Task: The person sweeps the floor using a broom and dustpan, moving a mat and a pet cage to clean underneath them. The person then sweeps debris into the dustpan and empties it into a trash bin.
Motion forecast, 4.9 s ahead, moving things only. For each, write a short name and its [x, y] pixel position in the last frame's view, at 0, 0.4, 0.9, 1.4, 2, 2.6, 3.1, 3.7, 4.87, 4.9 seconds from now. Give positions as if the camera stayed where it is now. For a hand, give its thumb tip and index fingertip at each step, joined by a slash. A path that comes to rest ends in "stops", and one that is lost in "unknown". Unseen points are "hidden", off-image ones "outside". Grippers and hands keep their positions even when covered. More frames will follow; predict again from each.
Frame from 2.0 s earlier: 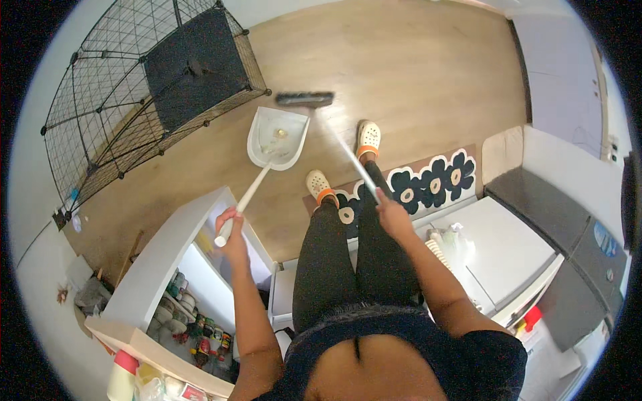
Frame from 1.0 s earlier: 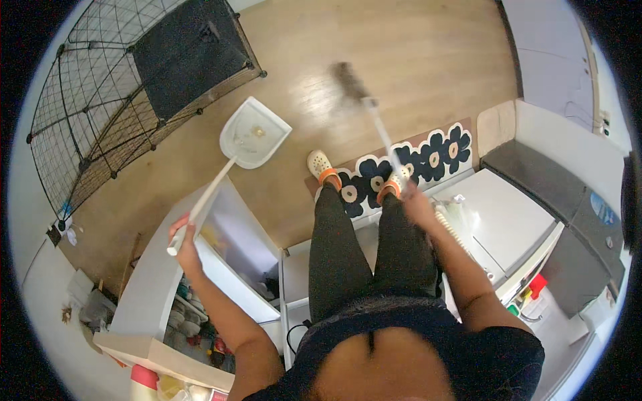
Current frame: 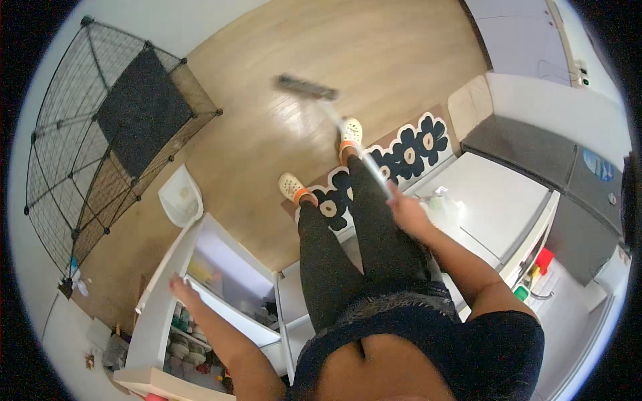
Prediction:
broom with white handle: [341, 127] [443, 91] [296, 104] [418, 28] [311, 21] [293, 44] [397, 29] outside outside outside
white long-handled dustpan: [182, 200] [177, 186] stops
black wire pet cage: [112, 135] [112, 135] [112, 135] [112, 135] [118, 164] [118, 158] [143, 123] [154, 83] [157, 105] [159, 103]
left hand: [175, 275]/[170, 277] [255, 186]/[258, 185] [291, 162]/[293, 162] [121, 99]/[100, 106] [119, 104]/[109, 115] [114, 103]/[108, 118] [191, 22]/[176, 37] outside outside/[292, 1] outside/[294, 1]
right hand: [391, 204]/[392, 183] [443, 123]/[445, 122] [340, 129]/[333, 129] [425, 50]/[427, 53] [337, 55]/[339, 47] [334, 75]/[337, 76] [437, 70]/[439, 78] [441, 43]/[433, 50] [376, 21]/[373, 26] [372, 21]/[368, 26]

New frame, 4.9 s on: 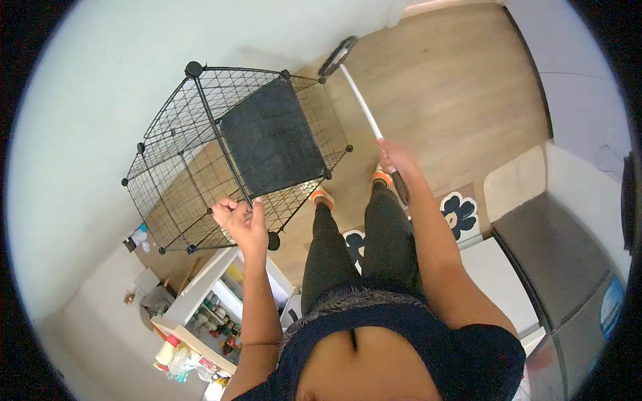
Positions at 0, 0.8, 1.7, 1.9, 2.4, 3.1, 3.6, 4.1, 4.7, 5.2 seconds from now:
broom with white handle: [360, 100] [372, 102] [382, 115] [372, 113] [348, 108] [398, 134] [381, 196] [379, 216] [355, 237] [360, 239]
black wire pet cage: [233, 155] [241, 147] [235, 153] [237, 154] [239, 157] [221, 149] [232, 150] [240, 151] [239, 122] [238, 114]
left hand: [259, 202]/[251, 214] [254, 199]/[245, 212] [260, 204]/[251, 215] [279, 201]/[271, 211] [285, 204]/[277, 214] [308, 150]/[298, 154] [149, 215]/[145, 222] [155, 218]/[164, 223] [156, 207]/[168, 212] [153, 204]/[164, 210]
right hand: [380, 141]/[377, 145] [384, 135]/[385, 140] [400, 153]/[399, 159] [393, 154]/[392, 161] [358, 145]/[361, 147] [413, 206]/[421, 191] [387, 245]/[386, 242] [380, 257]/[380, 259] [348, 288]/[355, 278] [352, 288]/[360, 282]

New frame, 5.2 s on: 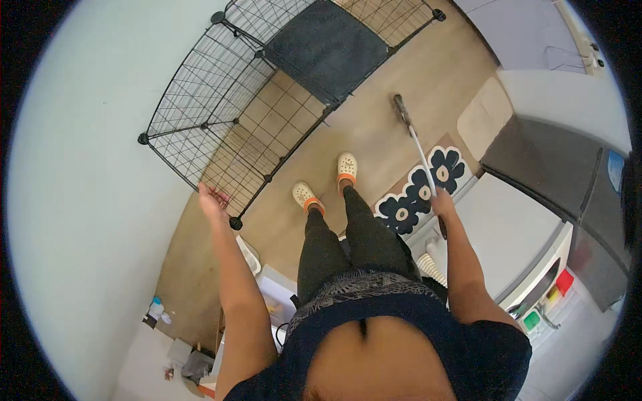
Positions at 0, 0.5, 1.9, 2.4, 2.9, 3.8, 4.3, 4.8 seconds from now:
broom with white handle: [420, 151] [389, 123] [246, 261] [224, 271] [210, 235] [194, 246] [205, 264] [211, 281]
white long-handled dustpan: [250, 258] [250, 258] [250, 260] [240, 260] [232, 253] [235, 259] [234, 260] [234, 266]
black wire pet cage: [281, 85] [276, 101] [270, 103] stops
left hand: [199, 183]/[214, 188] [204, 177]/[219, 181] [219, 329]/[220, 330] [203, 320]/[201, 320] [199, 322]/[197, 322] [202, 322]/[200, 323] [201, 326]/[200, 326] [202, 327]/[200, 327]
right hand: [432, 196]/[434, 191] [401, 164]/[404, 160] [265, 275]/[267, 278] [243, 283]/[246, 282] [230, 253]/[234, 240] [207, 254]/[210, 251] [223, 277]/[221, 264] [225, 290]/[226, 281]

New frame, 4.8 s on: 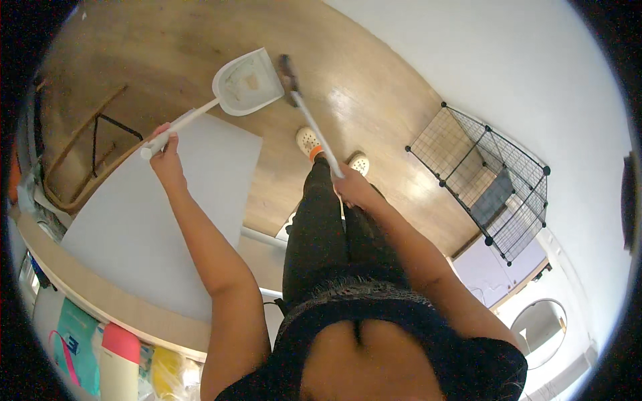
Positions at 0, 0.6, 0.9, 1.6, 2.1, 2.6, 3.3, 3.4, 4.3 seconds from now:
broom with white handle: [312, 125] [431, 132] [380, 81] [310, 13] [306, 102] outside [223, 16] [234, 13] outside
white long-handled dustpan: [245, 85] [242, 66] [213, 42] [157, 65] [163, 87] [142, 95] [118, 196] [114, 207] [132, 85]
left hand: [174, 135]/[168, 128] [137, 157]/[148, 154] [129, 180]/[141, 168] [106, 195]/[121, 179] [113, 208]/[127, 190] [111, 224]/[125, 205] [102, 228]/[110, 213] [100, 225]/[108, 214] [88, 223]/[96, 210]
right hand: [337, 183]/[339, 169] [437, 160]/[438, 162] [395, 117]/[396, 116] [400, 29]/[391, 21] [336, 59]/[326, 69] outside outside outside outside

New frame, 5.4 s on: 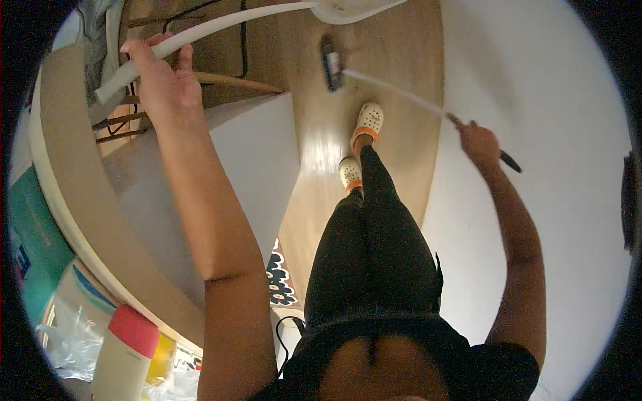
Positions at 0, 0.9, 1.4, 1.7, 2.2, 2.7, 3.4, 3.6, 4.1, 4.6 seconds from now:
broom with white handle: [401, 92] [340, 44] [348, 23] [371, 12] [370, 73] [463, 63] [447, 132] [454, 83] [396, 19] [449, 104]
white long-handled dustpan: [339, 9] outside outside outside outside outside outside outside outside outside
left hand: [127, 47]/[154, 40] outside unknown
right hand: [468, 134]/[452, 115] [395, 57]/[378, 48] [405, 48]/[388, 37] [425, 35]/[414, 24] [431, 92]/[415, 82] [516, 136]/[508, 112] [455, 172]/[452, 178] [467, 120]/[468, 129] [417, 61]/[423, 56] [460, 140]/[457, 145]

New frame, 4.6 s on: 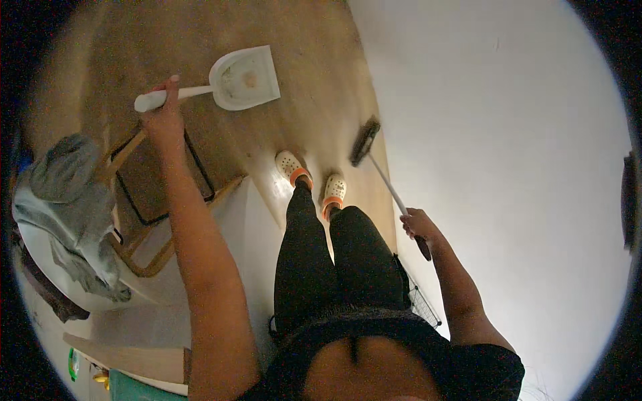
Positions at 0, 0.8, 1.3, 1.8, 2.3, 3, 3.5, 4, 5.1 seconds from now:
broom with white handle: [387, 184] [406, 188] [394, 73] [366, 63] [249, 41] [264, 35] [356, 13] outside outside
white long-handled dustpan: [241, 79] [227, 39] outside [185, 16] [183, 8] outside outside outside outside
left hand: [175, 79]/[169, 91] [131, 65]/[130, 75] [124, 28]/[118, 40] [119, 39]/[117, 49] [110, 35]/[110, 44] [122, 18]/[120, 26] [128, 4]/[126, 12] outside/[126, 1] [130, 10]/[128, 16]
right hand: [401, 216]/[399, 215] [419, 224]/[419, 226] [421, 101]/[422, 106] [387, 94]/[395, 100] [295, 88]/[301, 77] [278, 68]/[290, 70] [363, 42]/[366, 42] [385, 0]/outside outside

